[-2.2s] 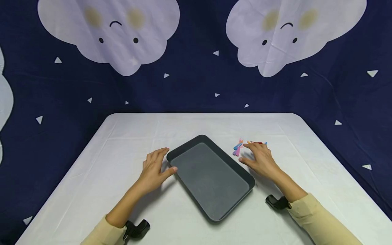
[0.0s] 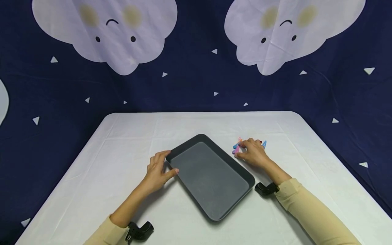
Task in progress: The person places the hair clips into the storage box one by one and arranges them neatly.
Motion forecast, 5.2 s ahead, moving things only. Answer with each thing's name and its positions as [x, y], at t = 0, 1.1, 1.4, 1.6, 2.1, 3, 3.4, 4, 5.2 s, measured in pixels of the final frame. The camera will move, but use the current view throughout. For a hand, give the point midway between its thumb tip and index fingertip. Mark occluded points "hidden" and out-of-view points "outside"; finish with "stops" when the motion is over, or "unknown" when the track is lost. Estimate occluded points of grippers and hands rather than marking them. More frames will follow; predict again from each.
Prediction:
pink snap hair clip: [238, 149] [237, 148] [239, 146] [238, 144] [229, 142] [201, 147] [194, 151] [188, 164] [185, 181]
right hand: [238, 150] [238, 149] [240, 145] [238, 144] [229, 144] [200, 147] [193, 151] [188, 165] [184, 182]

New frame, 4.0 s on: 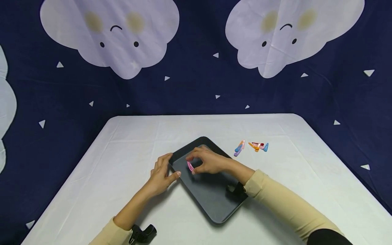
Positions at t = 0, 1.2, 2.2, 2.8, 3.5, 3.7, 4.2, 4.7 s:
pink snap hair clip: [190, 167] [187, 183] stops
right hand: [190, 167] [186, 185] [190, 181] [196, 168] [217, 149] [222, 146] [237, 140] [251, 137]

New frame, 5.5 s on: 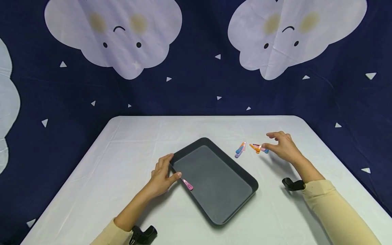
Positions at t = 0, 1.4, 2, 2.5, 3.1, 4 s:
right hand: [266, 140] [269, 147] [269, 149] [268, 149] [269, 148] [267, 144]

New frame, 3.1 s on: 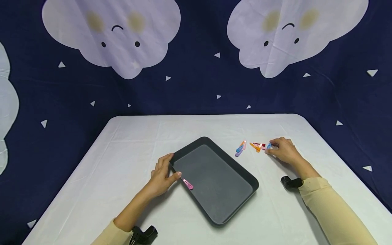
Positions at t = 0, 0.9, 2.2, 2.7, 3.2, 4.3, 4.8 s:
blue snap hair clip: [269, 146] [267, 142] [232, 143] [217, 149] [205, 157] [192, 178] [191, 179]
right hand: [270, 147] [267, 142] [232, 144] [216, 150] [205, 158] [192, 179] [190, 181]

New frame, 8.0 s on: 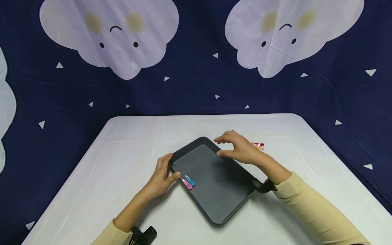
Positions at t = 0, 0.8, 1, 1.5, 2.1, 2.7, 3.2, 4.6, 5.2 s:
right hand: [217, 149] [235, 143] [237, 143] [239, 144] [240, 148] [240, 151] [239, 150] [239, 151] [236, 146]

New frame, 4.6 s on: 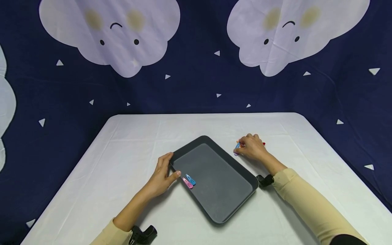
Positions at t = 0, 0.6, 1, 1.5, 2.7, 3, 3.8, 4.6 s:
blue snap hair clip: [238, 146] [238, 144] [238, 141] [235, 138] [211, 146] [206, 151] [196, 166] [194, 175]
right hand: [240, 150] [238, 145] [238, 141] [235, 138] [211, 147] [205, 151] [195, 167] [193, 176]

